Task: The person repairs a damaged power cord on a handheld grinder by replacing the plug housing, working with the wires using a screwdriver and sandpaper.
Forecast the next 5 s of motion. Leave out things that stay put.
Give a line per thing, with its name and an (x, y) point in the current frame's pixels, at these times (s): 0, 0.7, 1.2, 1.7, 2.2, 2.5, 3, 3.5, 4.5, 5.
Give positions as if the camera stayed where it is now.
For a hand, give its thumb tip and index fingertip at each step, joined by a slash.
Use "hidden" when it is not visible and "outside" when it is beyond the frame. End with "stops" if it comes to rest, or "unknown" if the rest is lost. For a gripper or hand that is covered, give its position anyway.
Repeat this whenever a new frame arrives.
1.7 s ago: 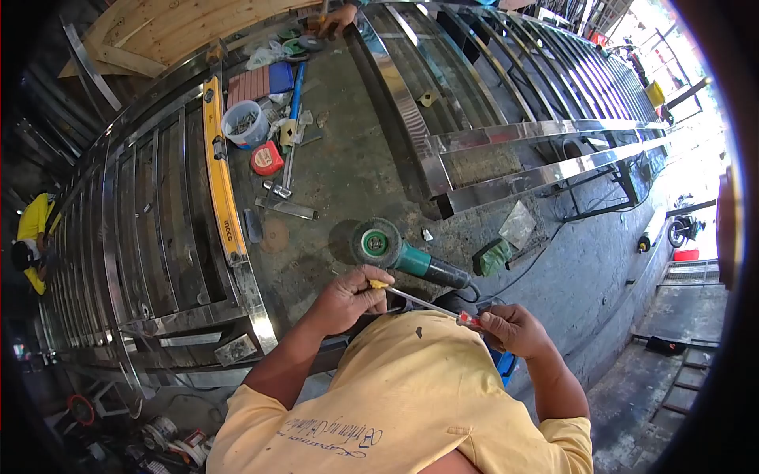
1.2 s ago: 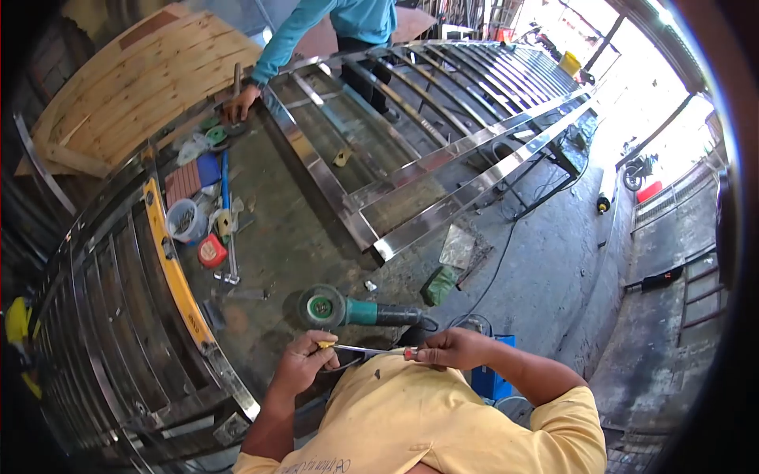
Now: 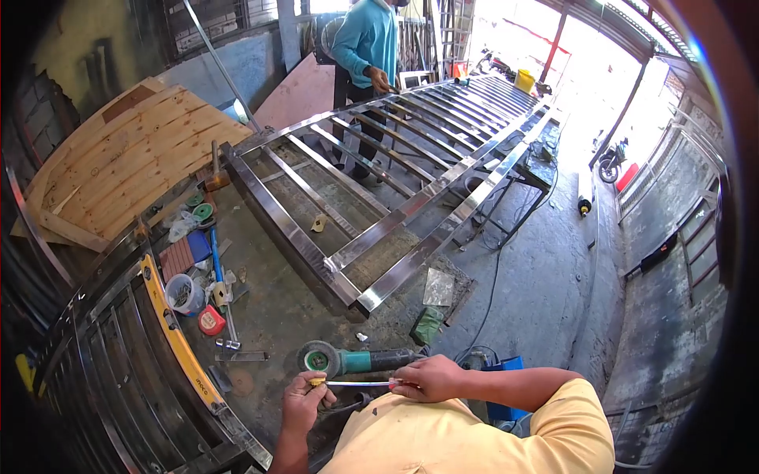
red-handled screwdriver: (377, 384) (392, 379) (388, 334) (374, 335) (396, 363) (394, 365) (396, 366) (394, 360) (394, 366) (376, 377)
yellow plug insert with prongs: (317, 382) (316, 373) (385, 361) (371, 360) (355, 356) (358, 356) (360, 360) (362, 364) (362, 367) (355, 363)
left hand: (322, 386)/(323, 376) (325, 377)/(322, 363) (387, 375)/(375, 349) (375, 368)/(370, 351) (363, 362)/(351, 350) (364, 365)/(359, 346) (364, 368)/(363, 349) (362, 365)/(368, 358) (362, 369)/(371, 364) (349, 345)/(365, 355)
right hand: (396, 392)/(400, 382) (407, 383)/(410, 374) (389, 361)/(395, 359) (381, 356)/(383, 357) (443, 377)/(441, 362) (441, 379)/(438, 364) (445, 377)/(440, 362) (442, 358)/(428, 350) (433, 360)/(426, 351) (426, 374)/(413, 366)

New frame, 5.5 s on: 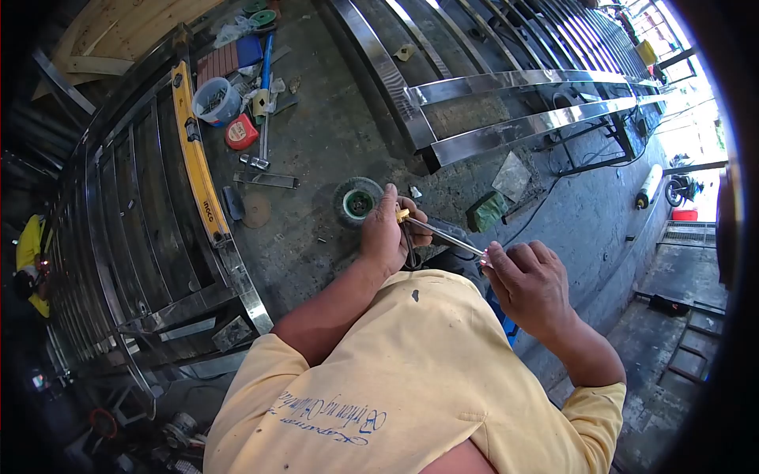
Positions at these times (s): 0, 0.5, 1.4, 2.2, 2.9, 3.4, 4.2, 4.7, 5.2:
red-handled screwdriver: (466, 246) (466, 246) (466, 241) (434, 192) (399, 179) stops
yellow plug insert with prongs: (402, 214) (404, 214) (409, 215) (369, 222) (410, 250) (328, 239) (299, 224) (318, 258) (332, 249)
black plug housing on cord: hidden hidden hidden hidden (434, 268) (444, 273) (435, 269) (435, 284) (432, 279)
left hand: (387, 187)/(409, 205) (388, 185)/(410, 203) (397, 186)/(414, 210) (354, 194)/(373, 212) (422, 275)/(430, 229) (331, 270)/(344, 199) (300, 245)/(304, 191) (320, 287)/(315, 229) (342, 282)/(339, 214)
right hand: (491, 269)/(494, 250) (491, 269)/(493, 248) (501, 264)/(494, 244) (459, 210)/(465, 196) (426, 289)/(427, 252) (432, 304)/(431, 249) (432, 295)/(428, 246) (434, 302)/(425, 258) (435, 297)/(426, 258)

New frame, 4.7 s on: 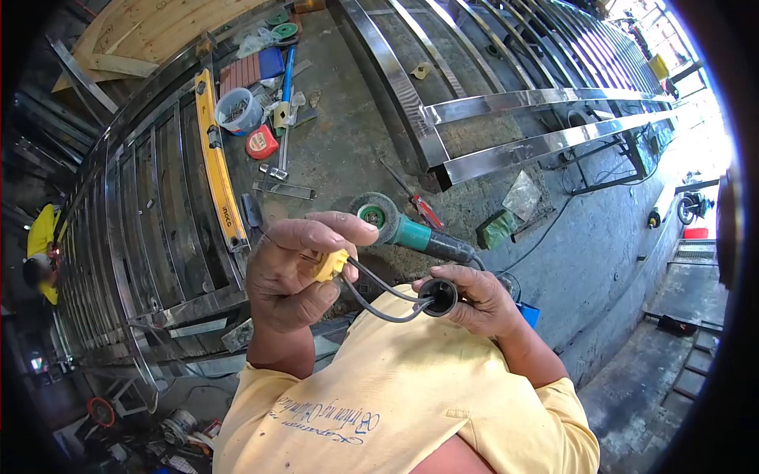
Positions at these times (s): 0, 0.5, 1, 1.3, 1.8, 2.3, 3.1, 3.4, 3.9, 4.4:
yellow plug insert with prongs: (331, 264) (343, 258) (341, 242) (359, 261) (367, 272) (371, 265) (383, 290) (384, 289) (386, 287) (398, 276)
black plug housing on cord: (438, 296) (436, 291) (429, 279) (428, 287) (431, 290) (426, 293) (424, 292) (429, 297) (420, 292) (429, 282)
left hand: (331, 290)/(329, 239) (350, 288)/(351, 227) (349, 265)/(355, 217) (365, 287)/(369, 239) (377, 299)/(383, 249) (404, 310)/(400, 248) (412, 297)/(415, 273) (411, 298)/(423, 288) (384, 301)/(398, 275) (400, 294)/(399, 267)
right hand: (437, 312)/(430, 271) (438, 308)/(431, 271) (433, 297)/(432, 260) (433, 302)/(429, 269) (437, 305)/(433, 269) (435, 306)/(430, 273) (429, 305)/(424, 272) (432, 309)/(424, 276) (433, 308)/(427, 271) (438, 294)/(429, 260)

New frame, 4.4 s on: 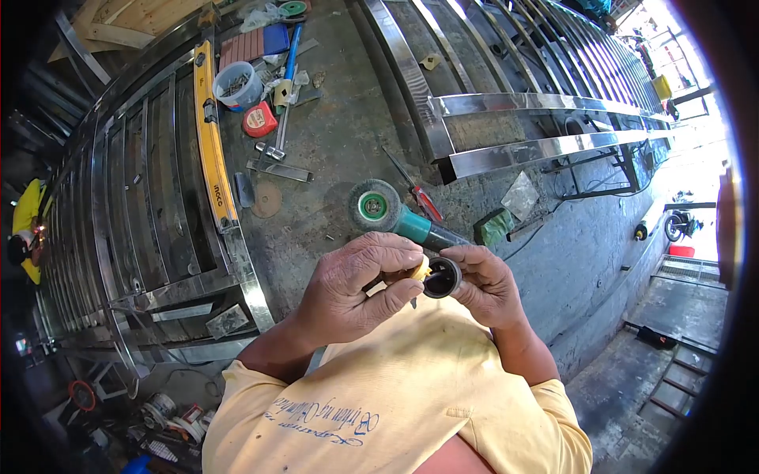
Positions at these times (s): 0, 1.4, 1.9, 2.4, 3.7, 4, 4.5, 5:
yellow plug insert with prongs: (416, 270) (423, 284) (426, 283) (423, 286) (398, 272) (397, 275) (400, 276) (407, 276)
black plug housing on cord: (441, 277) (440, 283) (439, 282) (436, 280) (417, 268) (424, 279) stops
left hand: (416, 289)/(419, 261) (437, 316)/(420, 285) (435, 323)/(423, 280) (427, 307)/(423, 264) (383, 273)/(384, 265) (382, 274)/(382, 263) (391, 284)/(385, 265) (398, 281)/(388, 262)
right hand: (450, 291)/(442, 255) (445, 296)/(441, 262) (443, 299)/(436, 264) (440, 292)/(437, 260) (425, 286)/(426, 266) (434, 292)/(426, 270) (430, 297)/(430, 273) (426, 295)/(431, 271)

